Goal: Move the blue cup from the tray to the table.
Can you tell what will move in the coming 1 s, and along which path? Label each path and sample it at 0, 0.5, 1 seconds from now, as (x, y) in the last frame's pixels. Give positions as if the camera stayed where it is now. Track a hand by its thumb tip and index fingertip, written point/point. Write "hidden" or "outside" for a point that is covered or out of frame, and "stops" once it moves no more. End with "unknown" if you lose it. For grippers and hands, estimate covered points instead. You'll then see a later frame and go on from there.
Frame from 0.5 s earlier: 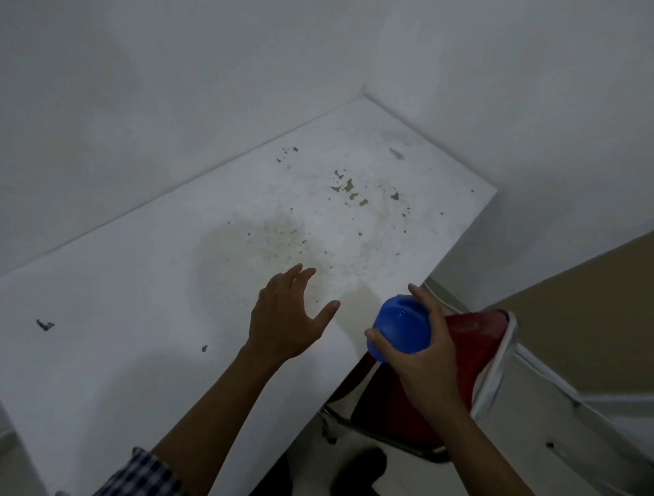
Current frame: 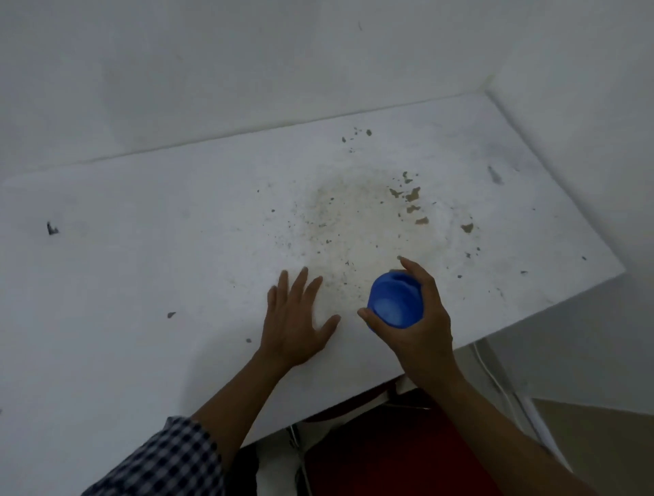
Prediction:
blue plastic cup: (395, 300) (380, 256) (367, 227)
left hand: (339, 315)/(317, 276) (345, 292)/(320, 253) (346, 291)/(319, 251)
right hand: (361, 316)/(400, 263) (352, 270)/(383, 227) (340, 238)/(371, 199)

